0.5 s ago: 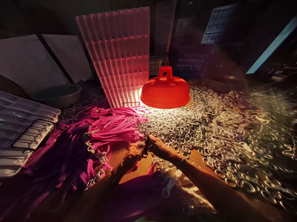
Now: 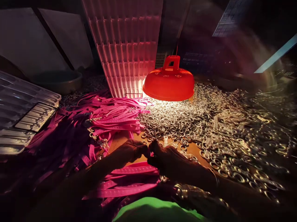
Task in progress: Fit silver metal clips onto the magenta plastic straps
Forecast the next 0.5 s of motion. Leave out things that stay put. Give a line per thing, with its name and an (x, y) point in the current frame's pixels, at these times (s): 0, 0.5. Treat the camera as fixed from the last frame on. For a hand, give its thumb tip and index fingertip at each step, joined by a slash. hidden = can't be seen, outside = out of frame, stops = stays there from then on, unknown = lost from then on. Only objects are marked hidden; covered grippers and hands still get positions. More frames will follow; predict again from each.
left hand: (150, 146)/(145, 156) (157, 190)/(157, 202)
right hand: (152, 161)/(149, 152) (156, 196)/(151, 185)

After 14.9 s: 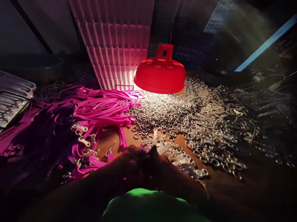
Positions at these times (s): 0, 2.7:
left hand: (152, 159)/(146, 167) (126, 123)/(131, 121)
right hand: (142, 173)/(144, 164) (191, 112)/(187, 108)

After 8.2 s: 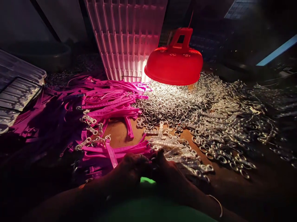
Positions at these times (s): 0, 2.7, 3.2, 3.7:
left hand: (154, 166)/(153, 173) (137, 122)/(137, 125) (126, 115)/(129, 115) (135, 118)/(137, 120)
right hand: (150, 170)/(147, 166) (146, 110)/(147, 114) unknown

